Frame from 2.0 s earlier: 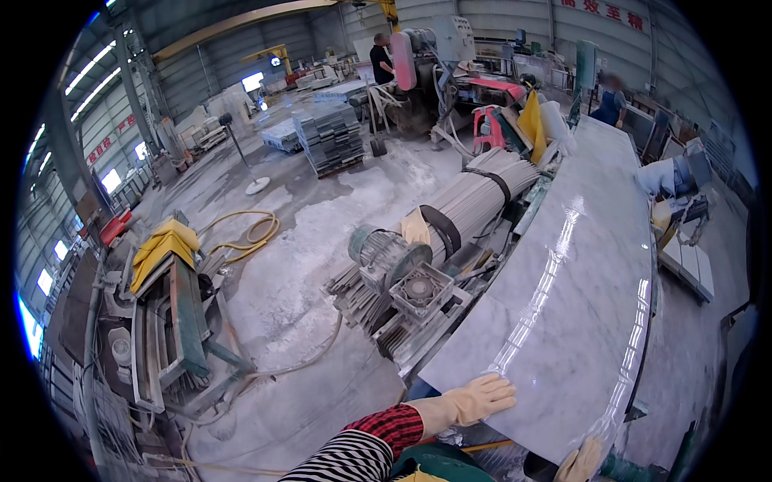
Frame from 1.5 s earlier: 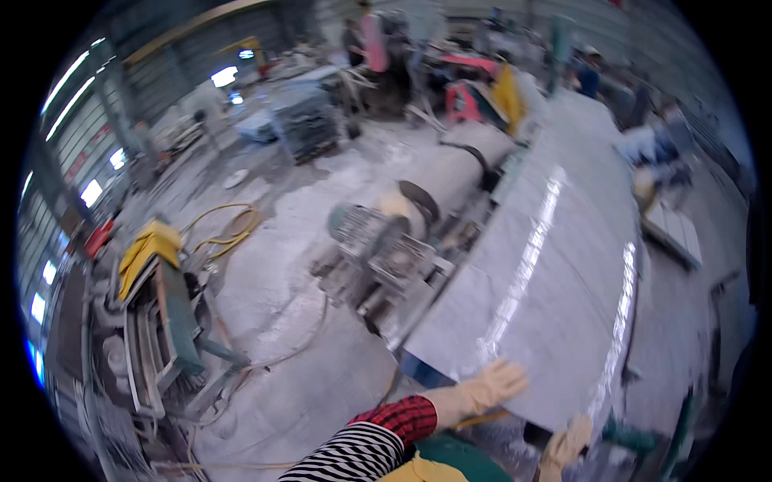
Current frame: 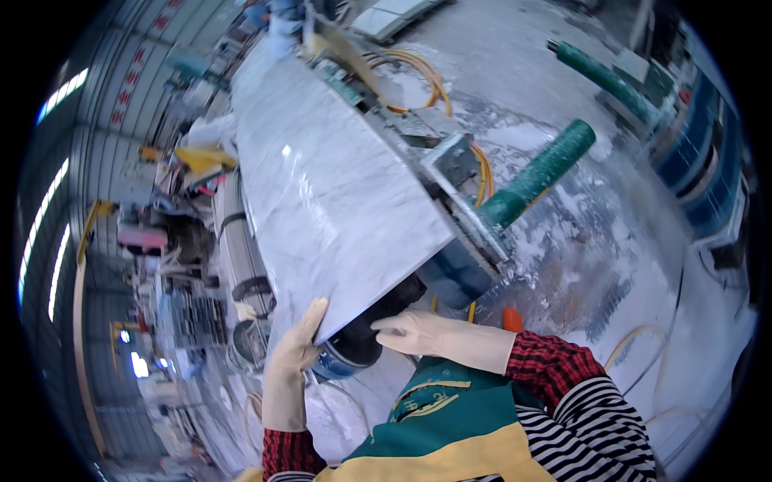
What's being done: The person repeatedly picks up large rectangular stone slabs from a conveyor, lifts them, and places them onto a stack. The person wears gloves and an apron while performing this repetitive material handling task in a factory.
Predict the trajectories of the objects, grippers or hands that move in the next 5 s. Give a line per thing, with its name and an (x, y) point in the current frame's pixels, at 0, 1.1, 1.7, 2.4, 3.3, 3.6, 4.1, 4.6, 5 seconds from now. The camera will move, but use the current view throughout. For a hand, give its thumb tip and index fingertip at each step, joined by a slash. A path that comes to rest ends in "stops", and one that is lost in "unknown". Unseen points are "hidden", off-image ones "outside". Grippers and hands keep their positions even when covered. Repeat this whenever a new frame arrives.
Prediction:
white marble slab with soft grey mottling: (350, 259) (360, 249) (362, 291) (389, 307) (498, 225) (639, 202) (672, 221) (678, 222) (693, 198)
left hand: (321, 334)/(325, 301) (344, 323)/(344, 314) (345, 356)/(337, 341) (342, 322)/(328, 294) (384, 242)/(376, 259) (561, 185)/(546, 197) (625, 183)/(601, 196) (601, 219)/(595, 233) (622, 213)/(608, 227)
right hand: (383, 337)/(378, 326) (376, 262)/(385, 263) (412, 290)/(412, 296) (466, 324)/(462, 331) (534, 274)/(530, 267) (679, 224)/(671, 219) (684, 278)/(683, 268) (654, 334)/(638, 335) (684, 311)/(667, 315)

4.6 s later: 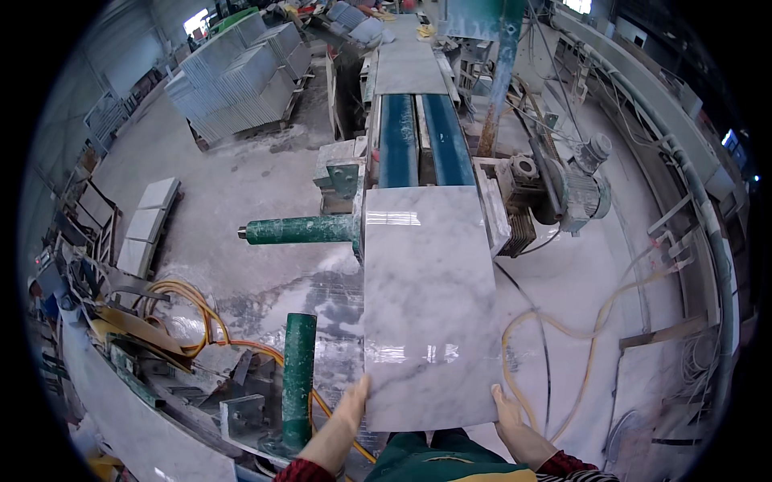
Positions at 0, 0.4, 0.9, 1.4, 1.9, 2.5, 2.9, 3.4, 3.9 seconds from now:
white marble slab with soft grey mottling: (429, 307) (423, 277) (416, 185) (416, 154) (416, 149) (414, 126) (413, 123) (412, 122) (409, 135)
left hand: (365, 374)/(376, 376) (373, 361)/(378, 368) (359, 253)/(346, 247) (420, 268)/(418, 245) (419, 252)/(422, 230) (416, 212)/(419, 193) (415, 206)/(419, 188) (417, 201)/(421, 184) (356, 311)/(359, 297)
right hand: (496, 383)/(486, 388) (503, 348)/(495, 354) (478, 249)/(471, 261) (445, 264)/(447, 244) (438, 246)/(444, 226) (437, 209)/(439, 189) (438, 204)/(438, 183) (437, 200)/(442, 181) (446, 240)/(453, 219)

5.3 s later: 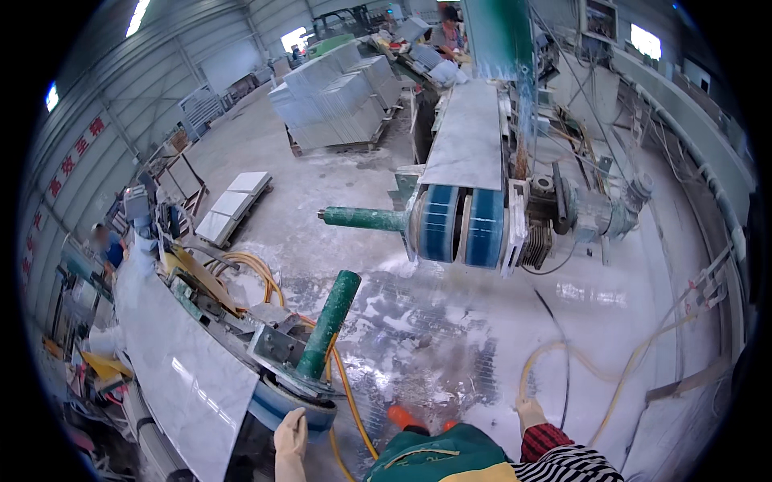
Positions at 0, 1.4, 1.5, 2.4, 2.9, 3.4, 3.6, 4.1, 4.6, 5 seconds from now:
white marble slab with dark diagonal veins: (203, 392) (203, 392) (203, 392) (203, 392) (226, 414) (213, 403) (205, 397) (198, 390) (214, 404) (219, 434)
left hand: (302, 417)/(304, 410) outside/(246, 481) outside (257, 477)/(230, 460) (246, 461)/(227, 437) (218, 470)/(205, 442) (212, 468)/(201, 439) (204, 471)/(195, 441) (216, 467)/(208, 445) (233, 458)/(219, 431)
right hand: (517, 396)/(519, 403) (279, 425)/(291, 429) (276, 422)/(288, 427) (279, 416)/(295, 425) (299, 432)/(302, 431) (291, 438)/(297, 439) (284, 441)/(289, 442) (304, 445)/(308, 449) (286, 435)/(299, 444) (235, 425)/(245, 428)

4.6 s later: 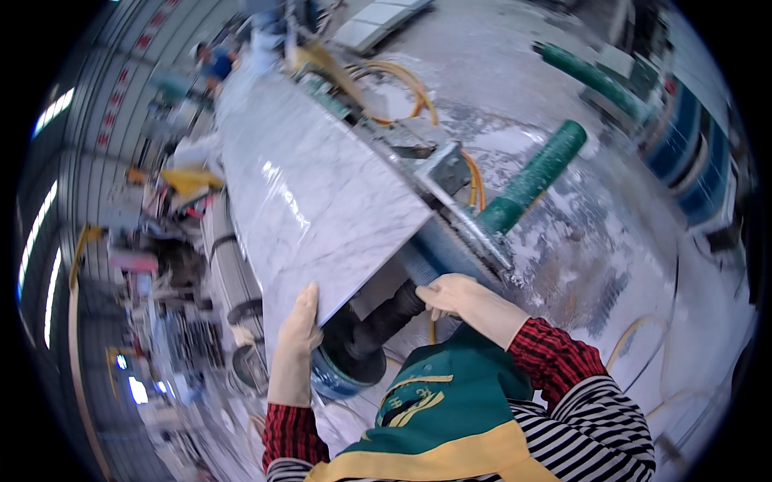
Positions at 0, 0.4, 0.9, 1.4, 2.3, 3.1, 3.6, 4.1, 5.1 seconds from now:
white marble slab with dark diagonal veins: (344, 237) (334, 275) (324, 255) (338, 252) (395, 310) (483, 201) (657, 201) (666, 207) (688, 166)
left hand: (312, 320)/(312, 290) (343, 312)/(336, 274) (313, 334)/(298, 319) (317, 318)/(308, 305) (327, 305)/(328, 296) (378, 253)/(378, 265) (608, 186)/(589, 200) (613, 179)/(586, 187) (628, 176)/(629, 186)
right hand: (424, 296)/(433, 311) (367, 272)/(374, 276) (384, 215)/(385, 220) (389, 220)/(393, 218) (441, 334)/(441, 352) (529, 239)/(528, 238) (694, 208)/(687, 212) (683, 294)/(674, 279) (694, 259)/(682, 262)

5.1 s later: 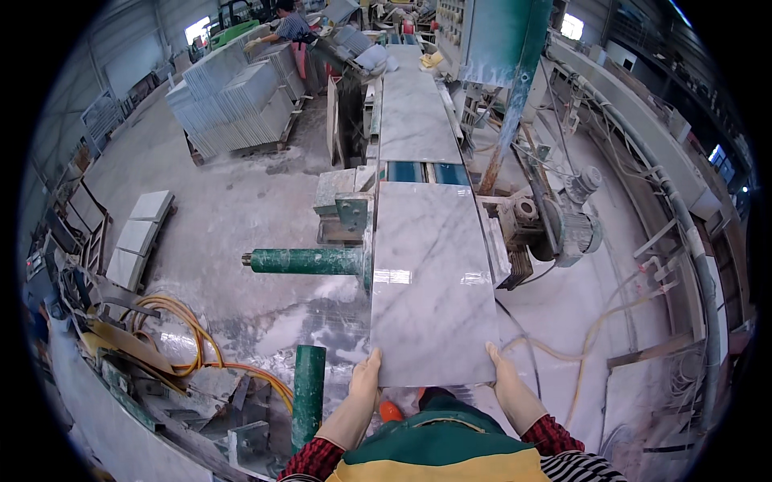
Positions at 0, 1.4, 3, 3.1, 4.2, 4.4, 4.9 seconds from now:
white marble slab with dark diagonal veins: (432, 280) (425, 240) (429, 223) (429, 224) (432, 222) (430, 224) (420, 229)
left hand: (377, 350)/(386, 349) (376, 317)/(384, 324) (383, 294)/(392, 303) (384, 292)/(394, 302) (329, 402)/(342, 400) (346, 420)/(359, 422) (356, 452)/(360, 444)
right hand: (489, 344)/(482, 348) (481, 320)/(474, 327) (470, 313)/(457, 327) (470, 314)/(456, 327) (391, 294)/(383, 282) (415, 288)/(407, 275) (469, 275)/(464, 262)

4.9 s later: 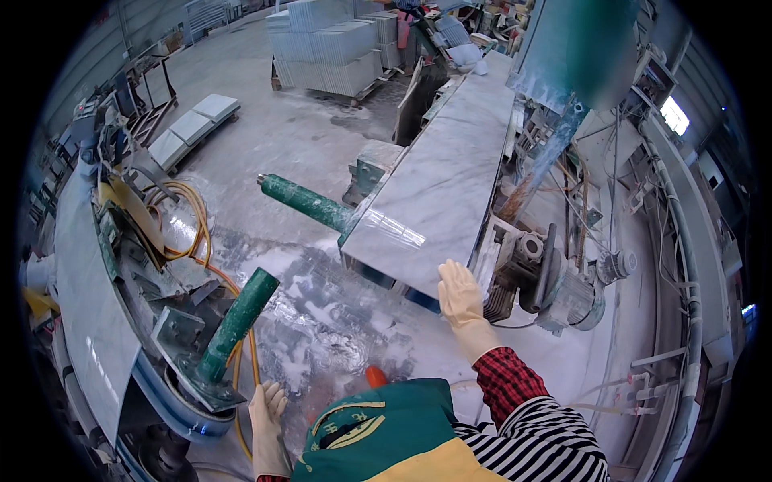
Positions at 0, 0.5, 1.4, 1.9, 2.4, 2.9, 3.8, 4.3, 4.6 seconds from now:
left hand: (256, 386)/(267, 383) (256, 468)/(262, 467) (236, 478)/(242, 477) outside outside (133, 461)/(123, 456) (140, 461)/(129, 455) (151, 465)/(139, 459) (153, 462)/(140, 456)
right hand: (442, 283)/(444, 268) (441, 353)/(445, 343) (291, 356)/(293, 347) (170, 402)/(156, 389) (152, 362)/(141, 349) (150, 366)/(140, 354) (151, 370)/(141, 359) (155, 374)/(146, 364) (151, 376)/(143, 367)

